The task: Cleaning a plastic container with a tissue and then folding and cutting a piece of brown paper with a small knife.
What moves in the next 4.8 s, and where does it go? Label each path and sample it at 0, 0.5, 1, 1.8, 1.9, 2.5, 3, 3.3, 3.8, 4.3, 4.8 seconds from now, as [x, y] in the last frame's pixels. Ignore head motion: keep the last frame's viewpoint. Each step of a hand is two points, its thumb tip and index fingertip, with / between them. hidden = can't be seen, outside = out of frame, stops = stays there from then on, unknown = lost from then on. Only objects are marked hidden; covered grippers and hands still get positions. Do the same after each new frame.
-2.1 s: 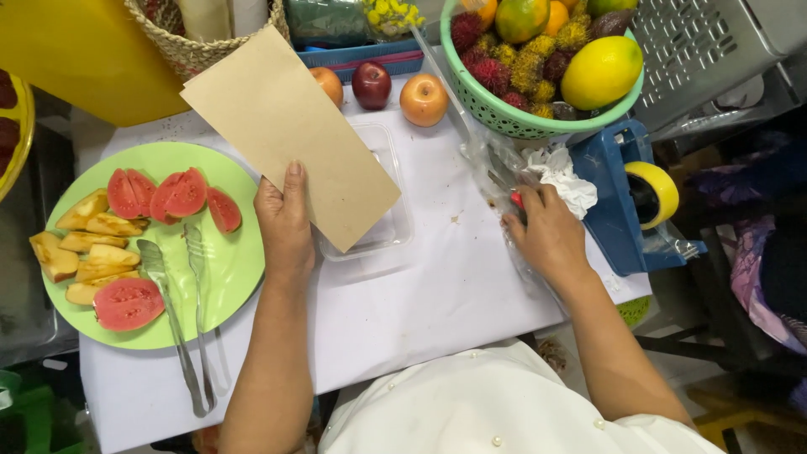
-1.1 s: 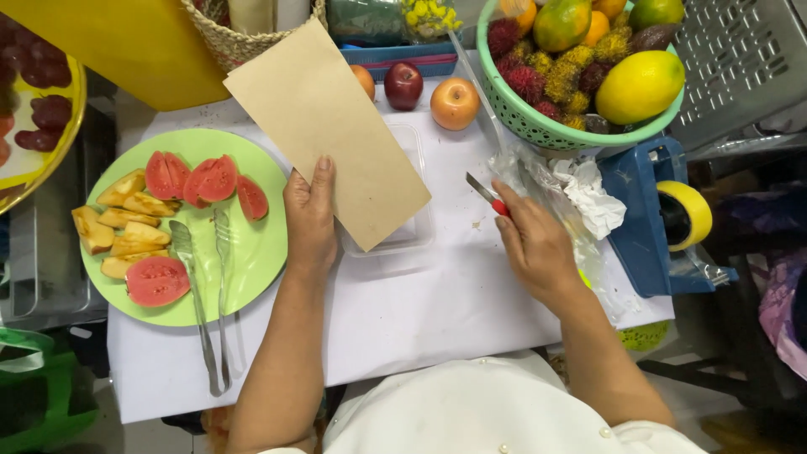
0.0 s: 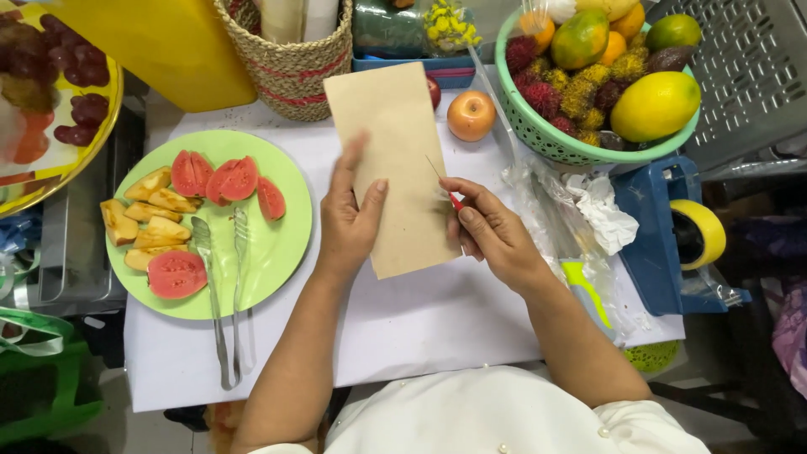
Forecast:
folded brown paper: [393, 170] [405, 178] [416, 185] [386, 167] [381, 164] [376, 167] [377, 169] [379, 172] [365, 160] [352, 148] [347, 140]
small red-handled knife: [454, 201] [426, 202] [450, 200] [644, 260] [637, 267] [623, 261] [611, 273] [618, 268] [656, 264] [510, 222] [469, 235]
left hand: [378, 179]/[357, 142] [403, 191]/[404, 190] [414, 203]/[416, 201] [379, 183]/[387, 168] [373, 180]/[383, 166] [369, 177]/[377, 164] [369, 176]/[377, 164] [369, 176]/[377, 164] [362, 178]/[360, 154] [357, 172]/[340, 131] [347, 168]/[331, 128]
right hand: [465, 210]/[445, 183] [438, 211]/[424, 176] [429, 209]/[425, 197] [629, 268]/[637, 264] [627, 276]/[638, 276] [618, 272]/[621, 266] [614, 289]/[611, 271] [617, 282]/[616, 266] [644, 269]/[642, 249] [513, 233]/[505, 205] [467, 245]/[457, 216]

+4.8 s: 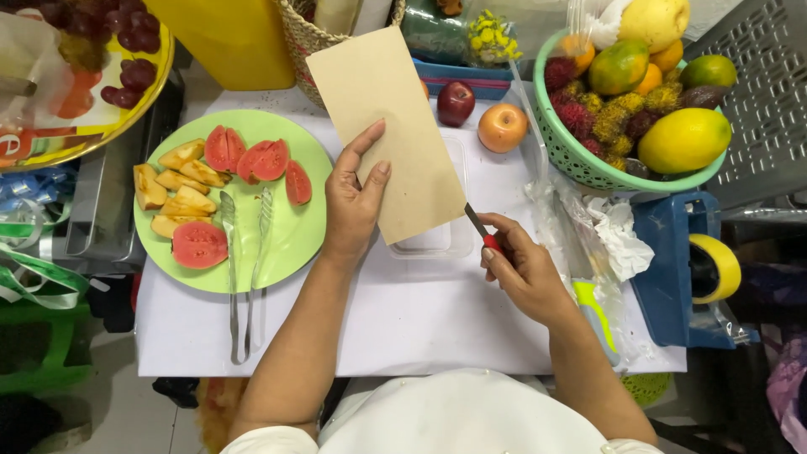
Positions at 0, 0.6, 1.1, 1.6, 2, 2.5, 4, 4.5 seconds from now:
folded brown paper: [388, 134] [402, 141] [407, 134] [402, 139] [398, 138] [406, 140] stops
small red-handled knife: [490, 242] [496, 246] [490, 235] [483, 240] [493, 241] [503, 240] [529, 249] [523, 250]
left hand: [384, 160]/[374, 120] [399, 168]/[393, 129] [412, 179]/[410, 142] [403, 170]/[387, 120] [416, 178]/[381, 117] [422, 184]/[391, 126] [412, 176]/[379, 117] [413, 175]/[381, 115]
right hand: [488, 251]/[480, 222] [495, 253]/[487, 215] [490, 245]/[485, 205] [485, 246]/[478, 212] [492, 247]/[487, 214] [503, 244]/[498, 211] [534, 259]/[523, 235] [527, 261]/[515, 238]

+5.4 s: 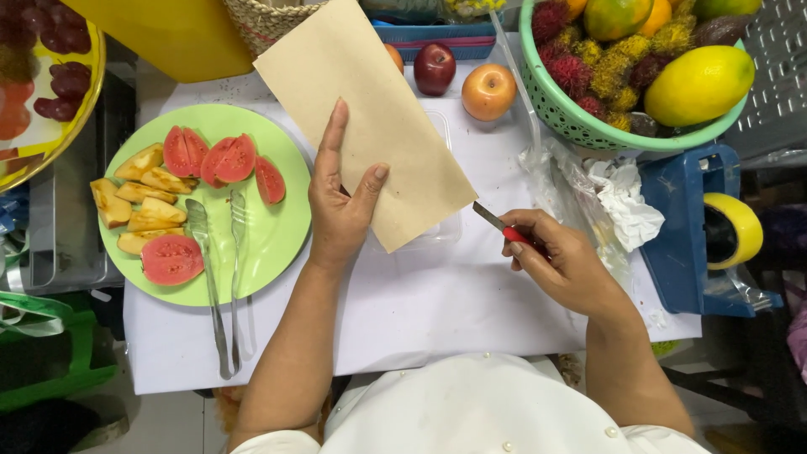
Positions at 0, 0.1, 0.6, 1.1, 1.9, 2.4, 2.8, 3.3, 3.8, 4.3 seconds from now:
folded brown paper: [367, 121] [365, 120] [362, 121] [363, 122] [368, 124] [365, 121] [367, 122] [375, 128] stops
small red-handled knife: [512, 235] [512, 235] [510, 235] [510, 235] [509, 234] [516, 232] [514, 231] [507, 230] [486, 205] [483, 196]
left hand: [379, 162]/[331, 103] [379, 162]/[331, 103] [378, 162]/[330, 103] [378, 163]/[330, 103] [383, 165]/[336, 105] [381, 163]/[334, 106] [382, 164]/[335, 104] [393, 170]/[350, 109] [401, 177]/[370, 118] [400, 177]/[378, 122]
right hand: [516, 246]/[501, 224] [516, 246]/[502, 225] [514, 245]/[499, 225] [513, 246]/[500, 224] [513, 245]/[499, 222] [520, 242]/[507, 220] [519, 242]/[506, 222] [512, 240]/[498, 215] [495, 218]/[483, 193] [493, 208]/[484, 188]

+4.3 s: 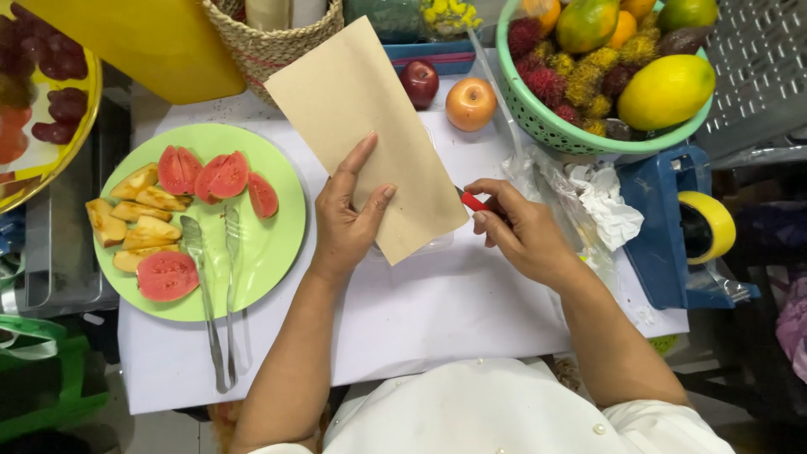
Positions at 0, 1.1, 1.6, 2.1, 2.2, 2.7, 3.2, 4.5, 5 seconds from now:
folded brown paper: [368, 140] [382, 146] [385, 149] [394, 156] [393, 155] [392, 158] [398, 162] [413, 180] [409, 180]
small red-handled knife: [472, 202] [476, 191] [474, 188] [473, 182] [480, 180] [482, 185] [487, 179] [495, 169] [491, 167]
left hand: [390, 185]/[368, 133] [398, 191]/[378, 139] [402, 196]/[384, 140] [406, 203]/[391, 146] [405, 201]/[389, 143] [397, 192]/[387, 139] [398, 195]/[388, 139] [410, 216]/[399, 151] [410, 215]/[395, 145]
right hand: [482, 212]/[472, 193] [486, 201]/[477, 190] [487, 199]/[476, 185] [486, 194]/[474, 180] [492, 193]/[481, 180] [494, 198]/[482, 184] [497, 191]/[487, 179] [505, 182]/[495, 170] [501, 180]/[490, 168]

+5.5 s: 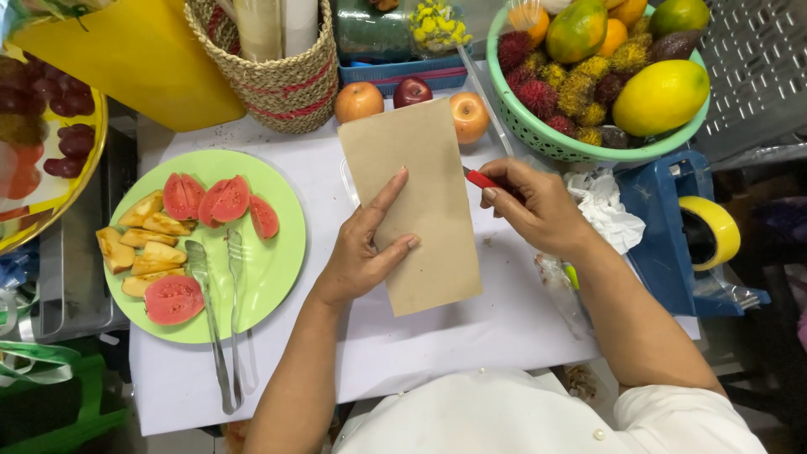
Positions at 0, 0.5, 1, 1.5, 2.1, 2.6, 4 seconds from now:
folded brown paper: [412, 206] [409, 209] [414, 213] stops
small red-handled knife: [478, 179] [483, 179] [479, 179] [502, 175] [486, 177] [492, 167] [488, 176]
right hand: [490, 191]/[479, 181] [495, 188]/[484, 178] [490, 191]/[478, 181] [510, 186]/[499, 176] [495, 188]/[484, 177] [502, 177]/[491, 167] [494, 192]/[483, 177]

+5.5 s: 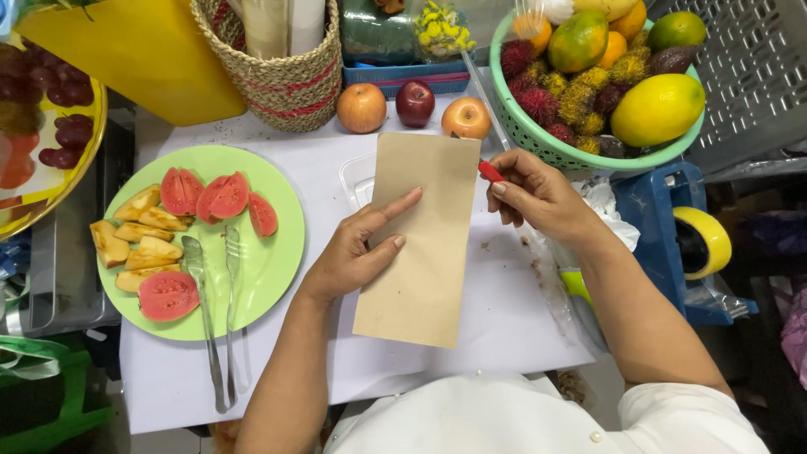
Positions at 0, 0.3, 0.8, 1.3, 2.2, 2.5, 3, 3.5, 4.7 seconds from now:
folded brown paper: [417, 237] [415, 235] [379, 197] [361, 183] [356, 178] [363, 172] [376, 186] [377, 186] [481, 177]
small red-handled knife: [489, 172] [522, 160] [512, 183] [462, 181] [463, 287] [464, 364] [442, 143] [442, 156] [532, 152]
left hand: [400, 237]/[417, 191] [397, 236]/[413, 185] [364, 204]/[360, 155] [346, 192]/[339, 152] [344, 193]/[335, 151] [352, 196]/[315, 141] [368, 204]/[304, 137] [360, 197]/[312, 140] [372, 195]/[373, 159]
right hand: [495, 189]/[486, 175] [527, 175]/[518, 163] [499, 200]/[496, 184] [446, 198]/[447, 187] [371, 295]/[363, 286] [383, 253]/[375, 242] [411, 162]/[412, 137] [420, 168]/[416, 153] [524, 149]/[523, 146]

